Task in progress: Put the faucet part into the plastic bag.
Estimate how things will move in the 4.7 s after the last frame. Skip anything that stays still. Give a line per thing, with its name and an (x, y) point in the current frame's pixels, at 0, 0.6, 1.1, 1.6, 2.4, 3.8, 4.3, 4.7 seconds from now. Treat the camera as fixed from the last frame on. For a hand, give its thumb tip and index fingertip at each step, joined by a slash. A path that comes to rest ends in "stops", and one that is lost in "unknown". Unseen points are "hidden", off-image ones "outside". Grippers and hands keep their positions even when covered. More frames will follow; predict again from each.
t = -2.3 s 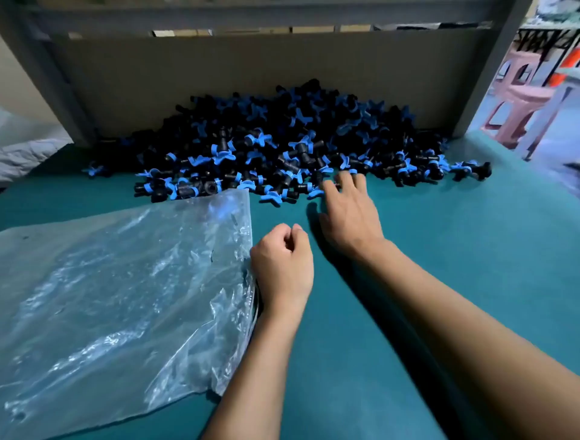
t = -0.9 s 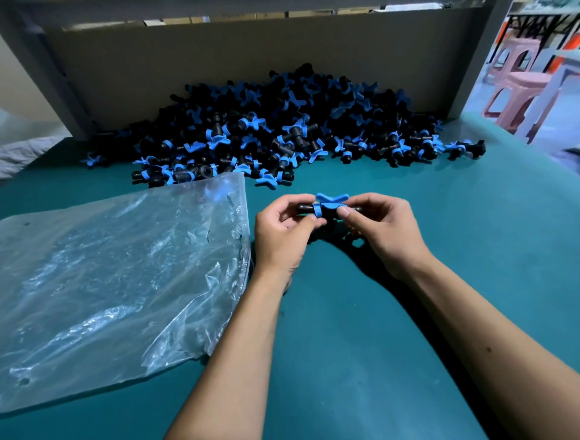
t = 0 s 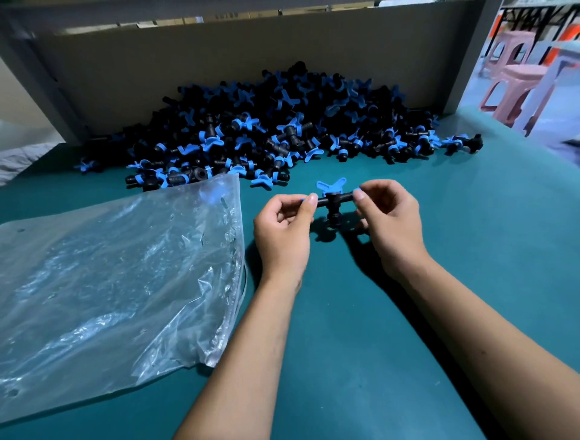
clear plastic zip bag: (118, 290) (118, 290) (108, 297) (132, 294) (133, 295) (163, 296) stops
black and blue faucet valve: (333, 199) (344, 181) (327, 194) (293, 230) (185, 248) stops
black and blue faucet valve: (269, 179) (269, 179) (269, 179) hidden hidden (324, 205) (326, 200) (317, 189)
left hand: (310, 199)/(307, 204) (279, 198)/(251, 188) (260, 251)/(229, 239) (270, 179)/(257, 205) (261, 193)/(243, 213) (319, 215)/(312, 205) (309, 204)/(307, 202) (296, 189)/(292, 199)
right hand: (355, 192)/(360, 193) (362, 195)/(351, 194) (341, 208)/(338, 202) (318, 238)/(307, 220) (290, 194)/(285, 179) (330, 203)/(336, 204) (333, 202)/(339, 195) (329, 199)/(346, 196)

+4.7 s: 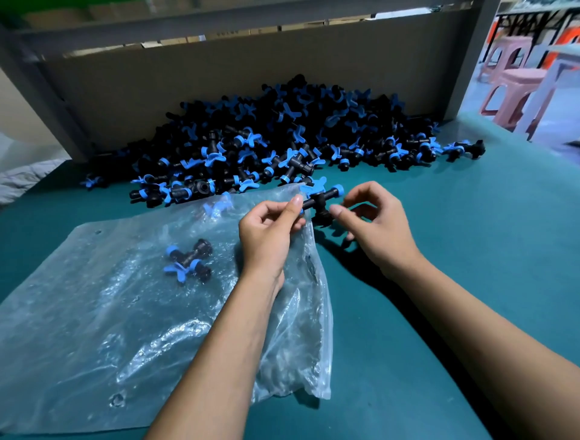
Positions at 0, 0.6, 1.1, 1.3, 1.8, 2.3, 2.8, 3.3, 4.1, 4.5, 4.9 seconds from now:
clear plastic zip bag: (168, 313) (168, 313) (170, 312) (167, 310) (156, 313) (156, 315) (158, 315) (164, 315) stops
black and blue faucet valve: (319, 199) (328, 194) (369, 177) (342, 186) (181, 262) stops
black and blue faucet valve: (309, 187) (309, 187) (309, 187) (309, 187) (309, 187) (309, 187) (309, 187) (349, 178) (327, 219) (324, 205) (320, 210)
left hand: (299, 200)/(294, 210) (322, 190)/(318, 209) (306, 235)/(294, 225) (282, 213)/(284, 214) (280, 179)/(280, 186) (283, 218)/(284, 221) (290, 227)/(290, 219) (295, 220)/(295, 215) (322, 232)/(315, 220) (307, 212)/(304, 211) (317, 202)/(308, 216)
right hand: (332, 209)/(348, 205) (327, 217)/(336, 205) (385, 187)/(364, 193) (352, 204)/(351, 191) (266, 252)/(279, 252) (311, 203)/(307, 178) (348, 201)/(346, 200) (355, 194)/(356, 190) (332, 224)/(336, 217) (346, 199)/(359, 197) (326, 231)/(334, 220)

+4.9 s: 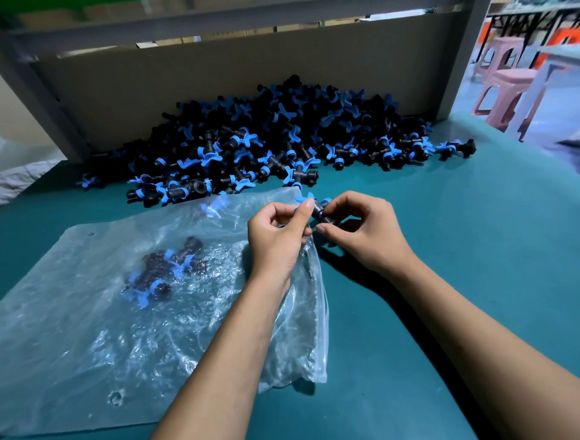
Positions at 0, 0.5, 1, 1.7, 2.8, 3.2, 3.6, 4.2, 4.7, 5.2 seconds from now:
clear plastic zip bag: (163, 313) (163, 313) (161, 312) (148, 314) (161, 314) stops
black and blue faucet valve: (314, 209) (360, 178) (308, 214) (211, 238) stops
black and blue faucet valve: (301, 177) (301, 177) (301, 177) (301, 177) (322, 202) (313, 208) (318, 202) (301, 196) (340, 179) (318, 194)
left hand: (312, 201)/(303, 214) (327, 230)/(294, 228) (270, 195)/(269, 201) (276, 203)/(276, 209) (306, 214)/(301, 206) (307, 218)/(300, 207) (299, 213)/(290, 206) (293, 202)/(281, 205) (320, 209)/(294, 214) (275, 209)/(275, 205)
right hand: (321, 229)/(329, 218) (370, 195)/(359, 194) (324, 226)/(325, 206) (314, 202)/(297, 195) (343, 193)/(337, 202) (326, 201)/(319, 211) (338, 192)/(337, 199) (330, 197)/(338, 196) (354, 190)/(343, 198) (332, 204)/(331, 192)

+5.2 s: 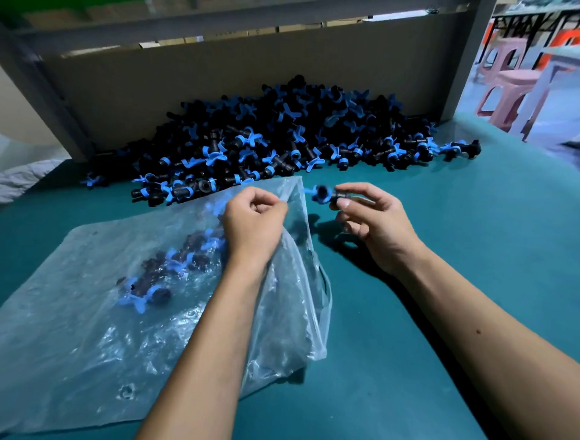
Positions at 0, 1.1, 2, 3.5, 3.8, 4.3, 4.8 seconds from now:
black and blue faucet valve: (324, 194) (218, 267) (218, 267) (218, 267) (218, 267) (218, 267) hidden
black and blue faucet valve: hidden hidden (333, 195) (317, 199) (319, 202) (347, 181) (318, 207)
left hand: (281, 209)/(280, 205) (300, 228)/(298, 226) (301, 213)/(297, 212) (309, 205)/(304, 208) (309, 199)/(308, 216) (310, 236)/(297, 220) (274, 189)/(272, 182)
right hand: (338, 204)/(337, 192) (328, 200)/(317, 184) (331, 198)/(333, 187) (321, 222)/(331, 210) (331, 213)/(335, 207) (365, 185)/(357, 196) (330, 215)/(338, 204)

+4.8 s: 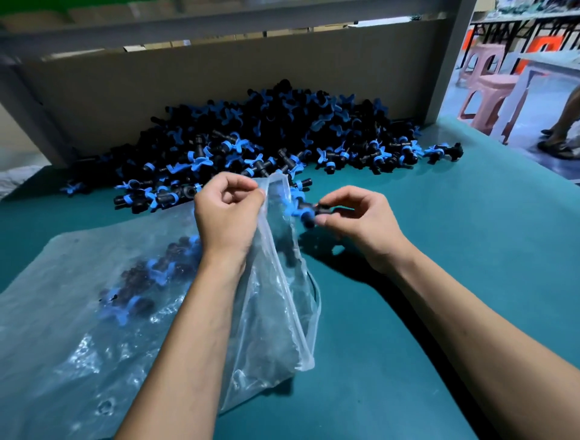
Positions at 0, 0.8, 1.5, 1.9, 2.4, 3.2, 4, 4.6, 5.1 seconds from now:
black and blue faucet valve: (297, 186) (297, 186) (321, 200) (313, 210) (330, 193) (314, 201) (344, 175) hidden hidden
left hand: (259, 194)/(257, 187) (279, 230)/(279, 228) (286, 222)/(287, 214) (294, 217)/(289, 203) (302, 212)/(294, 200) (298, 211)/(293, 211) (280, 228)/(278, 216) (267, 181)/(269, 181) (282, 233)/(283, 231)
right hand: (317, 219)/(324, 208) (317, 209)/(290, 176) (322, 224)/(319, 207) (327, 207)/(349, 211) (347, 192)/(353, 193) (331, 194)/(342, 197) (350, 190)/(346, 190) (264, 243)/(260, 225) (307, 196)/(282, 160)

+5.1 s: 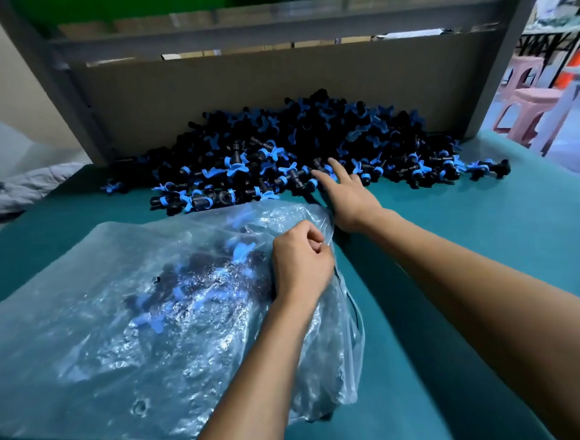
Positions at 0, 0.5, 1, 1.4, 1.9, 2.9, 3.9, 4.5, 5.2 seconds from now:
black and blue faucet valve: (323, 172) (350, 203) (367, 227) (348, 223) (353, 218) (387, 194) hidden hidden hidden
black and blue faucet valve: (295, 180) (295, 180) (295, 180) (295, 180) (295, 180) (295, 180) (295, 180) (294, 182) (356, 210)
left hand: (318, 246)/(320, 244) (321, 240)/(321, 241) (351, 238)/(351, 224) (325, 221)/(333, 224) (330, 225)/(325, 221) (319, 248)/(319, 233) (315, 233)/(319, 227) (316, 244)/(321, 241) (337, 220)/(335, 214)
right hand: (342, 208)/(317, 170) (356, 212)/(349, 200) (376, 211)/(368, 221) (358, 233)/(358, 221) (376, 213)/(375, 213) (393, 207)/(375, 212) (356, 235)/(347, 229) (303, 208)/(287, 189) (366, 220)/(370, 217)

